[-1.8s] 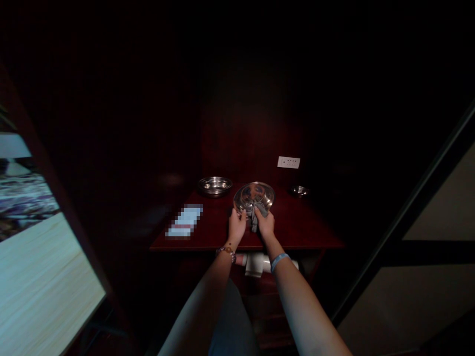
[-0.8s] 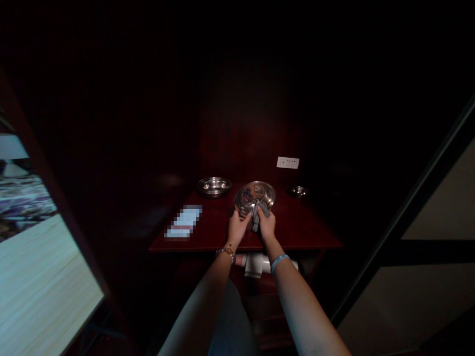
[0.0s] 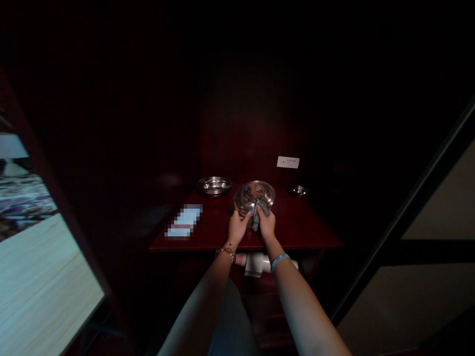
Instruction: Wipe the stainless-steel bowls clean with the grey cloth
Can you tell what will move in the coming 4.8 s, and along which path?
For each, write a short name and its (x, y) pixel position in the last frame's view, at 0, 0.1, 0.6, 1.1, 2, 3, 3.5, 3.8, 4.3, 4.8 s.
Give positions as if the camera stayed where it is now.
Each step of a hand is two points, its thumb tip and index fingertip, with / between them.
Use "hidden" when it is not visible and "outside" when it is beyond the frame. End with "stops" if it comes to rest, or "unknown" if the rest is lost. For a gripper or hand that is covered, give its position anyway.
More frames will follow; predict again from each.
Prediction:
left hand: (251, 214)/(246, 212) (250, 214)/(246, 213) (251, 213)/(246, 213) (250, 213)/(246, 213) (250, 213)/(246, 210) (248, 212)/(244, 211) (240, 208)/(240, 207) (250, 211)/(246, 208) (247, 210)/(247, 208) (241, 207)/(241, 205)

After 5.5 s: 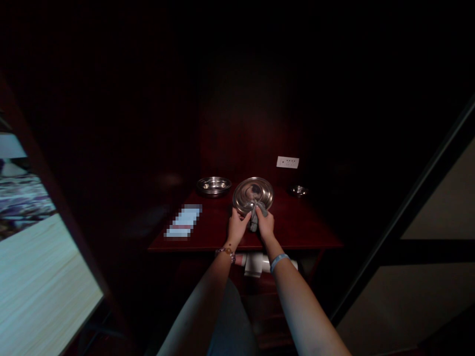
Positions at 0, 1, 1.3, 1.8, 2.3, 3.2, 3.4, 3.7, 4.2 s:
left hand: (251, 213)/(244, 210) (250, 212)/(245, 211) (247, 212)/(244, 210) (238, 208)/(236, 204) (243, 210)/(240, 206) (247, 211)/(239, 202) (245, 211)/(235, 202) (242, 210)/(231, 202) (238, 208)/(227, 199)

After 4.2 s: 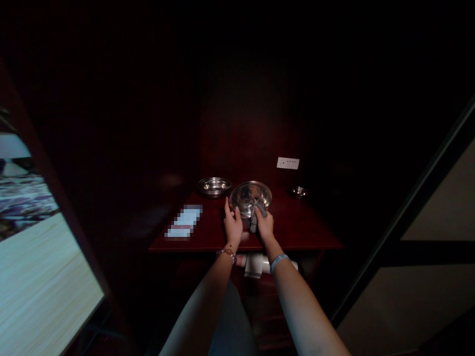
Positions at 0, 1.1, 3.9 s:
left hand: (239, 209)/(228, 199) (246, 211)/(244, 212) (244, 213)/(244, 211)

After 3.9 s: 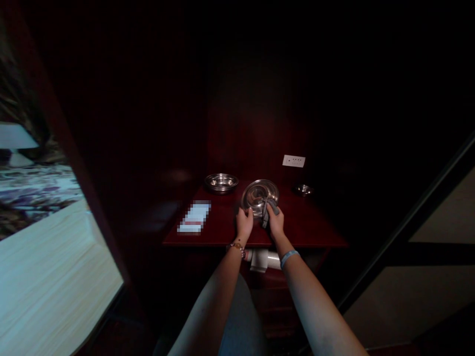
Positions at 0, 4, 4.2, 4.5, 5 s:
left hand: (251, 209)/(251, 207) (252, 209)/(250, 207) (251, 209)/(242, 201) (251, 208)/(247, 202) (247, 204)/(245, 204)

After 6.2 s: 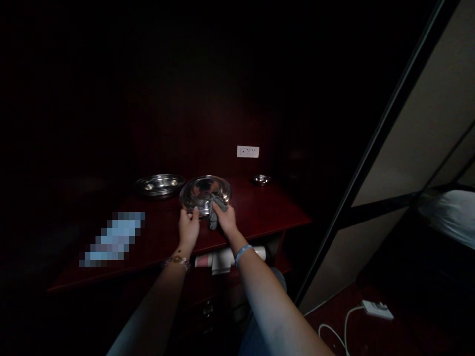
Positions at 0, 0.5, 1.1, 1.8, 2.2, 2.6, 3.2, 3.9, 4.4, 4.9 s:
large stainless-steel bowl: (205, 195) (208, 196) (213, 194) (212, 195) (207, 195) (208, 195) (209, 194) (215, 195) stops
grey cloth: (216, 207) (218, 207) (219, 208) (220, 213) (216, 214) (215, 214) (214, 213) (226, 206) (225, 208) (224, 210)
left hand: (199, 208)/(195, 207) (203, 209)/(197, 208) (207, 210)/(202, 208) (205, 211)/(201, 209) (200, 212)/(196, 207) (200, 212)/(196, 208) (204, 208)/(197, 204) (208, 209)/(207, 210) (209, 209)/(206, 206) (215, 207)/(214, 208)
right hand: (213, 204)/(214, 204) (216, 204)/(216, 205) (217, 207)/(218, 207) (215, 209)/(215, 210) (211, 211)/(211, 210) (211, 210)/(213, 212) (212, 210)/(211, 212) (224, 204)/(226, 203) stops

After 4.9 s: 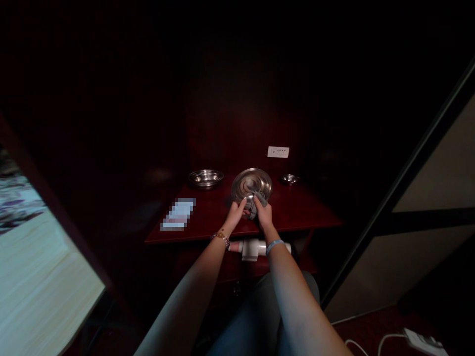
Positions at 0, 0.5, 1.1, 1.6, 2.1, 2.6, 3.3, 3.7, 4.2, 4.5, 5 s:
left hand: (249, 198)/(248, 200) (248, 201)/(245, 202) (249, 201)/(244, 200) (248, 199)/(248, 211) (248, 201)/(248, 212) (244, 198)/(244, 206) (239, 197)/(243, 203) (241, 197)/(244, 204) stops

